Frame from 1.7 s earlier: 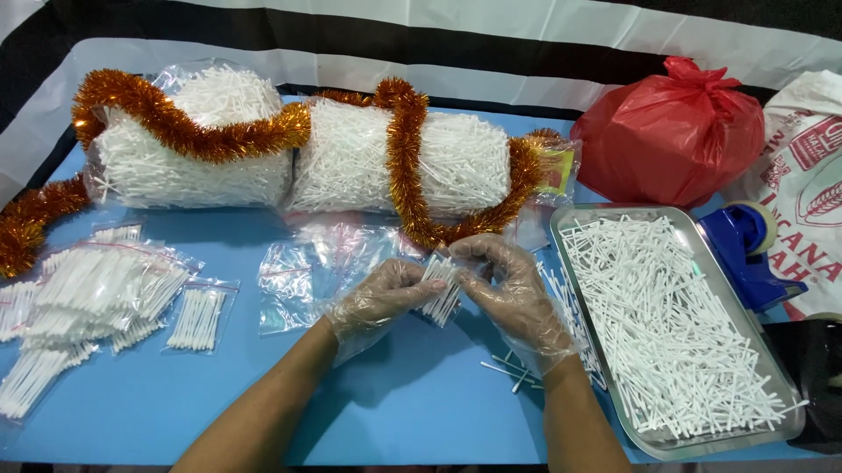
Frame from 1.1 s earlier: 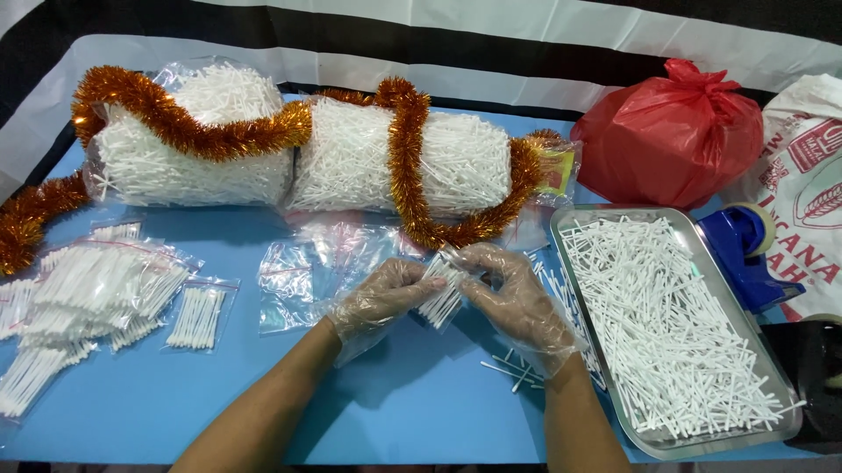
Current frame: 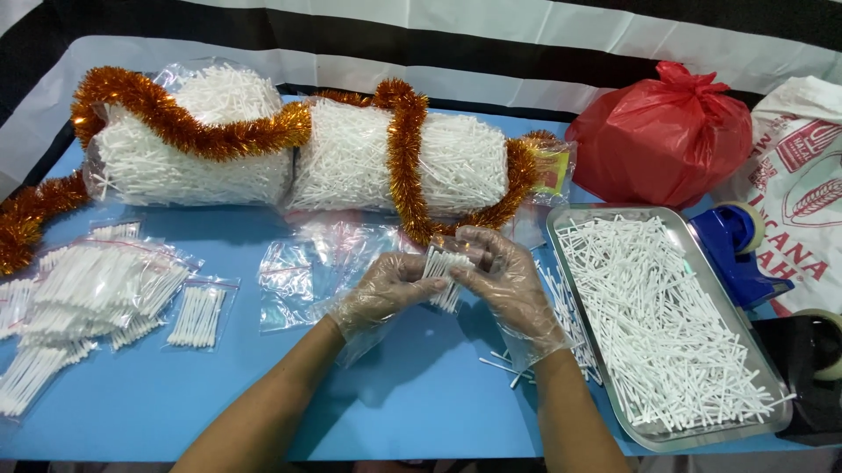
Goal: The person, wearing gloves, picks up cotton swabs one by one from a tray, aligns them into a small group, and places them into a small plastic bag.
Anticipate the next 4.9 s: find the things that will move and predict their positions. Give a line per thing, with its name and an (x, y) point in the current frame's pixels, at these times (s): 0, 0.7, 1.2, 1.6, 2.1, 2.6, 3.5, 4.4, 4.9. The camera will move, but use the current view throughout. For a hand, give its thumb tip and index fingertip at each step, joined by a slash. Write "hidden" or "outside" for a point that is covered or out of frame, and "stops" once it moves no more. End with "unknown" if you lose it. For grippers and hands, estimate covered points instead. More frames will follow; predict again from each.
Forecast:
small zip bag of cotton swabs: (446, 276) (440, 280) (394, 269) (243, 258) (214, 332) (190, 305) (208, 285) stops
loose pile of cotton swabs: (563, 319) (563, 319) (563, 319) (563, 319) (563, 319) (563, 319) (563, 319) (563, 319) (544, 315)
left hand: (443, 282)/(447, 270) (442, 291)/(447, 270) (383, 256)/(363, 231) (234, 272)/(246, 271) (186, 326)/(204, 320) (120, 255)/(110, 239) (291, 317)/(287, 295) (514, 324)/(517, 296) (518, 306)/(525, 272)
right hand: (444, 267)/(456, 230) (447, 263)/(449, 243) (399, 282)/(402, 260) (237, 302)/(230, 298) (187, 309)/(197, 266) (217, 310)/(222, 289) (400, 277)/(394, 270) (522, 370)/(560, 334) (506, 353)/(551, 320)

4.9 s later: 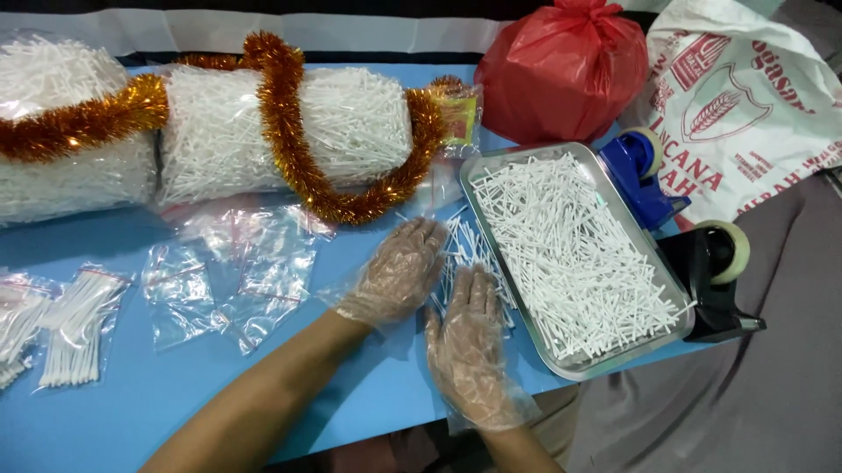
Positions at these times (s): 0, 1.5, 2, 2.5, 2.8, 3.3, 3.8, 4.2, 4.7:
loose pile of cotton swabs: (467, 260) (434, 262) (443, 271) (443, 268) (412, 294) stops
pair of white cotton swabs: hidden hidden hidden hidden (396, 245) (359, 250) (355, 274) (359, 275) (338, 324)
left hand: (440, 256)/(442, 221) (420, 230)/(424, 198) (410, 253)/(405, 237) (423, 251)/(416, 251) (395, 258)/(398, 266) (367, 263)/(369, 269) (374, 263)/(373, 269) (372, 264)/(370, 279) (307, 238)/(313, 249)
right hand: (431, 305)/(469, 264) (442, 286)/(454, 251) (428, 318)/(473, 281) (448, 276)/(452, 256) (415, 226)/(396, 218) (363, 236)/(354, 247) (336, 241)/(336, 273) (338, 251)/(342, 278) (328, 305)/(333, 301)

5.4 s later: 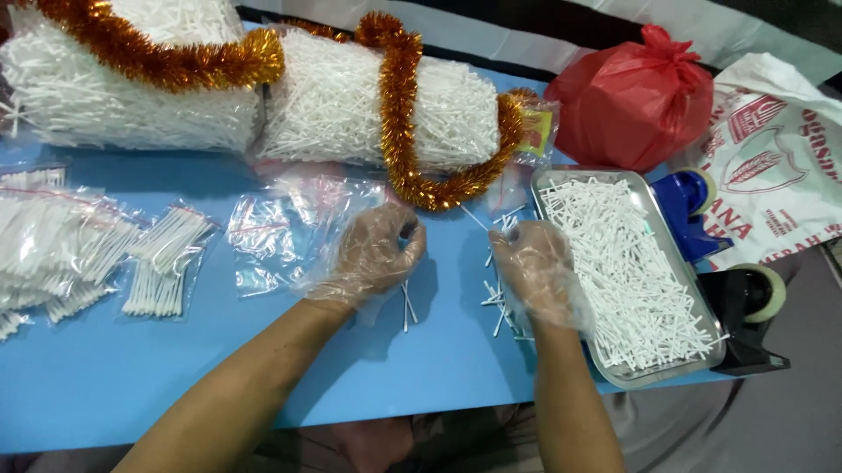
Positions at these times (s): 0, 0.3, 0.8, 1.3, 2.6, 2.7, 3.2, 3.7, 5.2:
small bunch of white cotton swabs: hidden hidden hidden (506, 229) (467, 226) (467, 225) (467, 225) (466, 227) (402, 282)
left hand: (422, 225)/(411, 234) (424, 228)/(413, 241) (432, 236)/(433, 238) (439, 245)/(442, 246) (453, 234)/(456, 233) (453, 235)/(455, 234) (455, 234)/(457, 239) (459, 236)/(465, 240) (400, 292)/(393, 303)
right hand: (489, 237)/(503, 244) (491, 225)/(506, 240) (493, 239)/(494, 255) (504, 229)/(512, 248) (482, 221)/(478, 236) (484, 220)/(480, 236) (470, 229)/(467, 243) (461, 227)/(459, 241) (445, 279)/(446, 288)

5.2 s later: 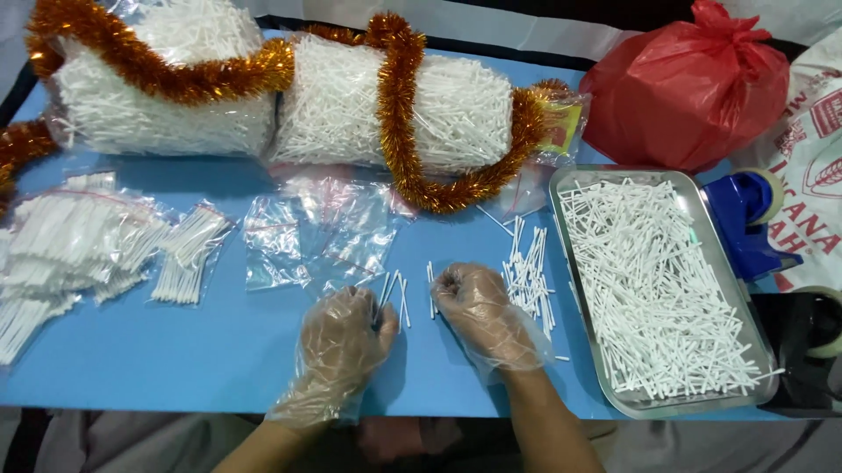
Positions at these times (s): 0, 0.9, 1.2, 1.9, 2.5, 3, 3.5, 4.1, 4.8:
few white cotton swabs: hidden hidden hidden hidden hidden hidden (497, 306) (421, 297) (413, 278)
left hand: (381, 299)/(372, 310) (393, 345)/(391, 321) (482, 325)/(474, 311) (520, 206)/(534, 215) (517, 235)/(509, 234) (544, 234)/(547, 245) (496, 304)/(496, 315) (416, 282)/(421, 293) (366, 277)/(375, 288)
right hand: (432, 288)/(433, 297) (435, 331)/(428, 322) (543, 340)/(541, 329) (561, 337)/(560, 329) (560, 345)/(559, 336) (564, 354)/(559, 343) (491, 337)/(474, 333) (427, 323)/(417, 334) (415, 296)/(422, 280)

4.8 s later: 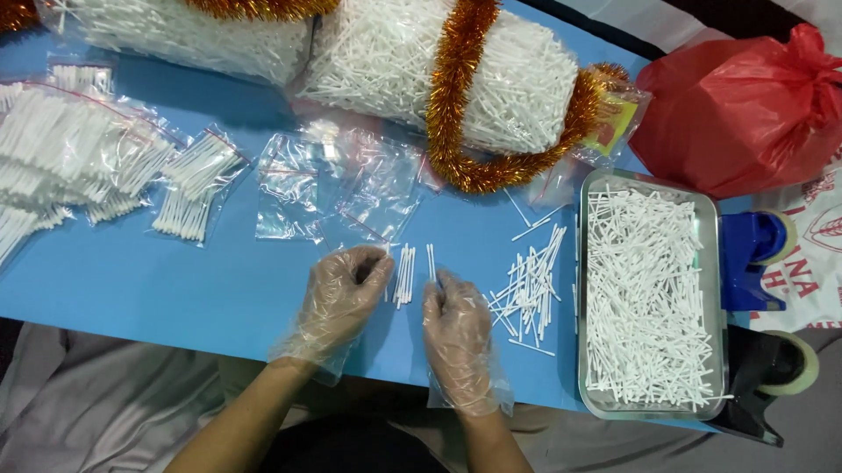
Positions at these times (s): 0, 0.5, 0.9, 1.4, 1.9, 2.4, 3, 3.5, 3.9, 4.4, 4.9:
few white cotton swabs: hidden hidden (477, 293) (512, 318) (512, 314) (478, 307) (426, 276) hidden hidden hidden hidden
few white cotton swabs: hidden hidden hidden hidden hidden hidden hidden hidden hidden (561, 323) (526, 313)
left hand: (389, 261)/(395, 273) (396, 263)/(399, 273) (476, 297)/(476, 294) (518, 308)/(516, 316) (517, 316)/(516, 323) (476, 314)/(476, 308) (402, 293)/(403, 286) (478, 314)/(486, 301) (531, 300)/(523, 307) (550, 313)/(541, 330) (533, 318)/(529, 322)
right hand: (431, 285)/(440, 268) (426, 307)/(432, 283) (557, 296)/(560, 286) (571, 306)/(568, 305) (520, 337)/(518, 334) (471, 321)/(466, 342) (423, 291)/(423, 301) (552, 311)/(554, 307) (558, 339)/(559, 332) (579, 344)/(579, 327) (550, 336)/(543, 323)

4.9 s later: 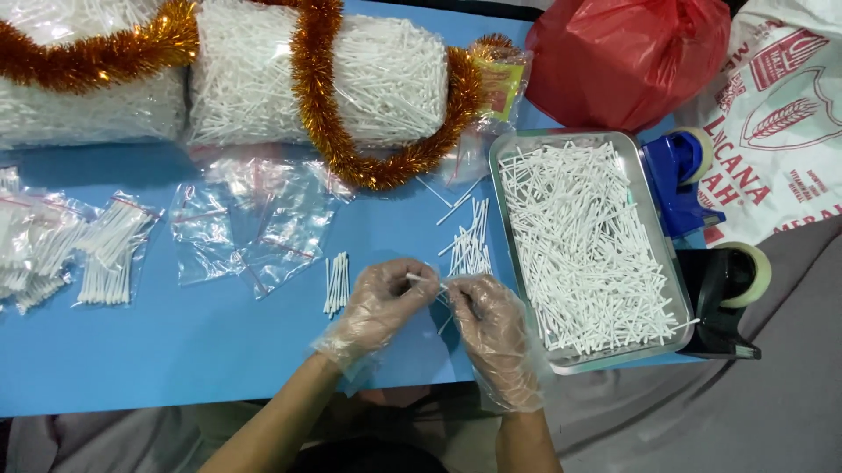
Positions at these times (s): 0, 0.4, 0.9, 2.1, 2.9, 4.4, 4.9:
few white cotton swabs: (426, 280) (414, 262) (391, 261) (364, 270) (350, 280) hidden hidden
left hand: (438, 283)/(440, 289) (419, 249)/(420, 259) (395, 242)/(401, 255) (320, 296)/(316, 275) (322, 294)/(324, 276) (401, 248)/(404, 266) (422, 262)/(415, 271)
right hand: (448, 294)/(442, 285) (442, 243)/(443, 240) (445, 207)/(453, 207) (369, 305)/(363, 285) (486, 189)/(500, 212) (435, 365)/(428, 352) (451, 361)/(445, 346)

